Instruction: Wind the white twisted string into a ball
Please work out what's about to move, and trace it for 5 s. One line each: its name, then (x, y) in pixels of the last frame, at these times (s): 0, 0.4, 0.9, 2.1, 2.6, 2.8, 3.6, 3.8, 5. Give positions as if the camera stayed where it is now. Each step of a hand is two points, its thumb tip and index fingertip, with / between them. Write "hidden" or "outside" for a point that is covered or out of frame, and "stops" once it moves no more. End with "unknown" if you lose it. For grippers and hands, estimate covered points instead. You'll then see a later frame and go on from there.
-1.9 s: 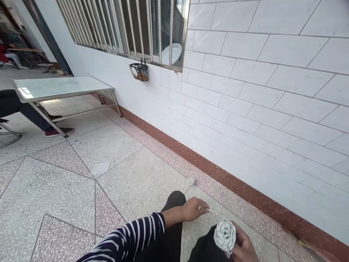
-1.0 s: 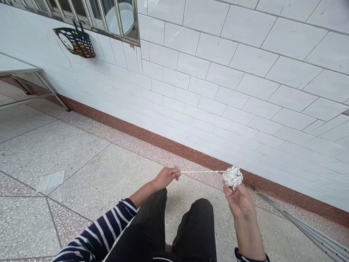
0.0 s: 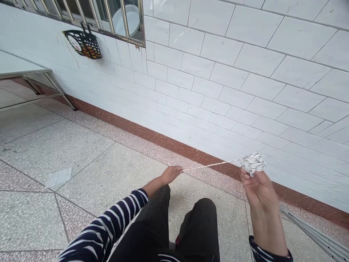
ball of white twisted string: (252, 163) (279, 166) (277, 165) (206, 187) (206, 187) (213, 182) (211, 205) (212, 198) (204, 206)
left hand: (184, 172)/(183, 175) (176, 173)/(178, 174) (168, 169)/(171, 167) (197, 186)/(196, 191) (194, 196)/(191, 203) (193, 203)/(187, 209) (193, 216)/(188, 226) (192, 221)/(187, 231) (191, 204)/(191, 209)
right hand: (249, 167)/(253, 164) (274, 171)/(281, 169) (268, 170)/(276, 163) (208, 191)/(204, 183) (206, 191)/(208, 189) (212, 186)/(218, 184) (210, 209)/(213, 203) (211, 201)/(215, 196) (204, 209)/(204, 196)

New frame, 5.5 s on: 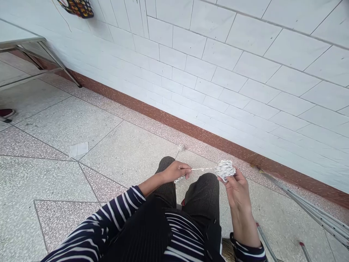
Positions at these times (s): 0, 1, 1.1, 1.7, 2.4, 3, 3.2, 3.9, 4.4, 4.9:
ball of white twisted string: (225, 170) (223, 162) (222, 164) (221, 163) (232, 159) (265, 157) (280, 160) (235, 143) (275, 146) (243, 151)
left hand: (193, 171)/(188, 179) (202, 166)/(200, 174) (200, 166)/(197, 174) (202, 175)/(202, 177) (199, 179)/(193, 187) (189, 175)/(191, 175) (181, 160)/(177, 166) (214, 164)/(216, 164) (195, 168)/(198, 171) (201, 162)/(205, 153)
right hand: (225, 172)/(228, 165) (221, 165)/(225, 160) (222, 166)/(226, 161) (222, 165)/(226, 158) (232, 162)/(236, 158) (264, 161)/(270, 158) (277, 163)/(285, 164) (234, 146)/(239, 137) (272, 149)/(280, 145) (243, 154)/(248, 146)

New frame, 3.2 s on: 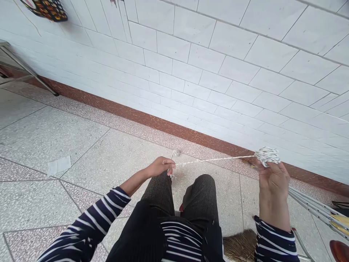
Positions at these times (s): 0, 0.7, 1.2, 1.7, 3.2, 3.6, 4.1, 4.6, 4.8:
ball of white twisted string: (268, 156) (226, 144) (263, 144) (234, 151) (203, 179) (206, 176) (214, 175) (226, 175) (213, 174)
left hand: (176, 166)/(172, 173) (209, 166)/(210, 165) (190, 172)/(194, 175) (196, 165)/(199, 156) (198, 182)/(195, 187) (200, 190)/(198, 197) (198, 186)/(196, 193) (197, 183)/(192, 191) (207, 184)/(205, 185)
right hand: (266, 159)/(272, 159) (225, 148)/(230, 138) (260, 147)/(266, 142) (235, 155)/(239, 146) (203, 185)/(207, 174) (207, 178)/(207, 172) (216, 177)/(219, 174) (228, 179)/(230, 174) (222, 171)/(219, 167)

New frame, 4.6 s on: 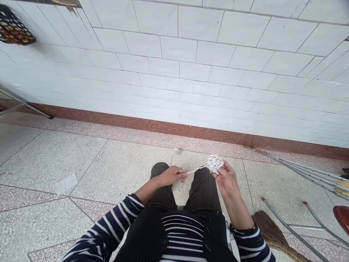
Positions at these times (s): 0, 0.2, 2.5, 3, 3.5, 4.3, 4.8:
ball of white twisted string: (215, 163) (202, 164) hidden hidden (314, 136) (215, 127) (209, 136)
left hand: (189, 176)/(186, 184) (198, 175)/(198, 176) (152, 122)/(155, 122) (149, 130)/(156, 125) (135, 140)/(139, 137) (202, 150)/(201, 158) (190, 153)/(193, 147)
right hand: (216, 166)/(219, 160) (210, 159)/(208, 156) unknown

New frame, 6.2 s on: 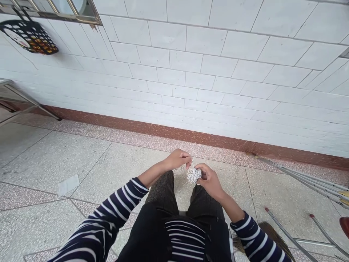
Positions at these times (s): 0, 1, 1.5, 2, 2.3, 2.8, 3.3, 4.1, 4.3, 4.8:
ball of white twisted string: (194, 175) (248, 167) (310, 170) (317, 192) (267, 168) (213, 149) (225, 149) (215, 158) (215, 157) (193, 180)
left hand: (194, 159)/(188, 168) (186, 156)/(187, 158) (182, 161)/(181, 164) (172, 129)/(173, 133) (197, 136)/(197, 140) (200, 159)/(203, 153) (192, 183)/(189, 192) (201, 178)/(200, 185) (195, 184)/(190, 194) (189, 169)/(190, 174)
right hand: (198, 180)/(194, 169) (249, 172)/(251, 156) (304, 172)/(317, 159) (325, 193)/(325, 171) (271, 168)/(264, 151) (214, 153)/(216, 145) (225, 153)/(228, 147) (214, 161)/(216, 154) (213, 160)/(218, 151) (197, 185)/(193, 172)

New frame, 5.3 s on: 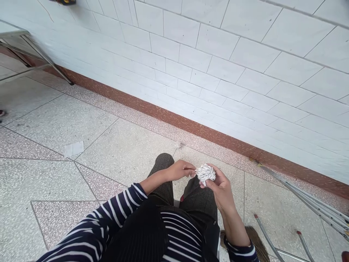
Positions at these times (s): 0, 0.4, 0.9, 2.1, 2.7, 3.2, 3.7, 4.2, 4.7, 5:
ball of white twisted string: (206, 173) (229, 172) (225, 176) (246, 171) (246, 165) (244, 162) (307, 181) (300, 190) (294, 198) (262, 190)
left hand: (196, 173)/(196, 176) (200, 174)/(199, 178) (198, 174)/(203, 167) (194, 169)/(191, 177) (200, 173)/(195, 182) (197, 184)/(191, 193) (178, 150)/(174, 154) (180, 113)/(177, 116) unknown
right hand: (204, 181)/(207, 167) (229, 176)/(233, 163) (225, 181)/(228, 166) (247, 177)/(248, 164) (245, 171)/(250, 160) (242, 169)/(248, 156) (300, 187)/(312, 178) unknown

